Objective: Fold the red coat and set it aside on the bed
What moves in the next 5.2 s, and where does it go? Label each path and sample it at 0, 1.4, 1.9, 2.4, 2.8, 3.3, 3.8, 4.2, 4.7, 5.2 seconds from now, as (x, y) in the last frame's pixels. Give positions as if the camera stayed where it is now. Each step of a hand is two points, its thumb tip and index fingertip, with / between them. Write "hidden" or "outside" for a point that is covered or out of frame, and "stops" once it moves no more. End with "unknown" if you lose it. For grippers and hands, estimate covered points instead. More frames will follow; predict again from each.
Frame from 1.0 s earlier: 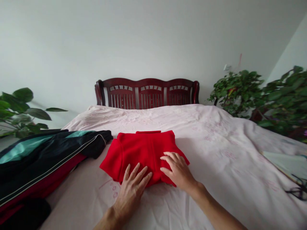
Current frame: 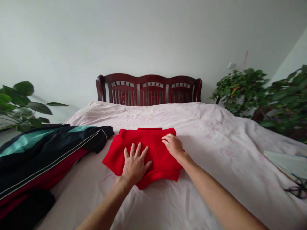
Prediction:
red coat: (146, 155) (148, 155) (150, 155) (160, 162) (157, 173) (153, 172) (156, 172) stops
left hand: (150, 160)/(148, 146) (119, 145)/(113, 142) unknown
right hand: (164, 140)/(162, 139) (171, 136)/(171, 140) (175, 144)/(171, 142) (191, 153)/(184, 150) (187, 147)/(178, 144) (170, 154)/(172, 145) unknown

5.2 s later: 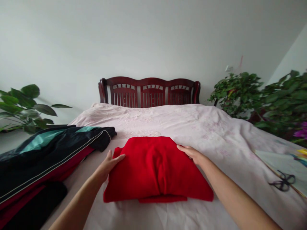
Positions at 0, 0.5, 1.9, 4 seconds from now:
red coat: (156, 169) (154, 141) (152, 172) (152, 174)
left hand: (126, 153)/(117, 149) (121, 144)/(117, 138) (142, 172)/(144, 159) (144, 182)/(147, 168)
right hand: (176, 145)/(176, 148) (183, 133)/(181, 124) (166, 163)/(167, 152) (199, 184)/(190, 182)

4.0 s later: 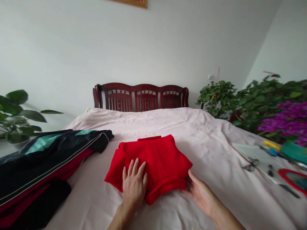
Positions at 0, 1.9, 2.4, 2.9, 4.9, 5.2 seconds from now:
red coat: (150, 166) (200, 134) stops
dark navy jacket with teal panels: (50, 155) (50, 155) (50, 155) (50, 155) (50, 154) (108, 162)
left hand: (143, 173)/(145, 162) (125, 175)/(125, 167) (125, 174)/(125, 167) (133, 174)/(135, 165) (46, 152)/(45, 150) (136, 177)/(141, 163)
right hand: (188, 169)/(181, 170) (211, 130)/(208, 129) unknown

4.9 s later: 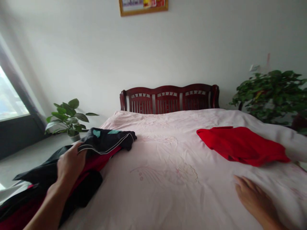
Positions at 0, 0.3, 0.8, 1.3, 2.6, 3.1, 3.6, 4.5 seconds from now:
dark navy jacket with teal panels: (89, 148) (130, 163) (147, 165) stops
left hand: (87, 147)/(86, 145) (155, 183)/(160, 168) (145, 186)/(148, 177) (145, 187)/(148, 177) (135, 184)/(138, 177) unknown
right hand: (238, 185)/(235, 178) (238, 185)/(234, 177) (237, 184)/(232, 176) (237, 183)/(231, 176) (217, 185)/(210, 176) (211, 186)/(205, 175) stops

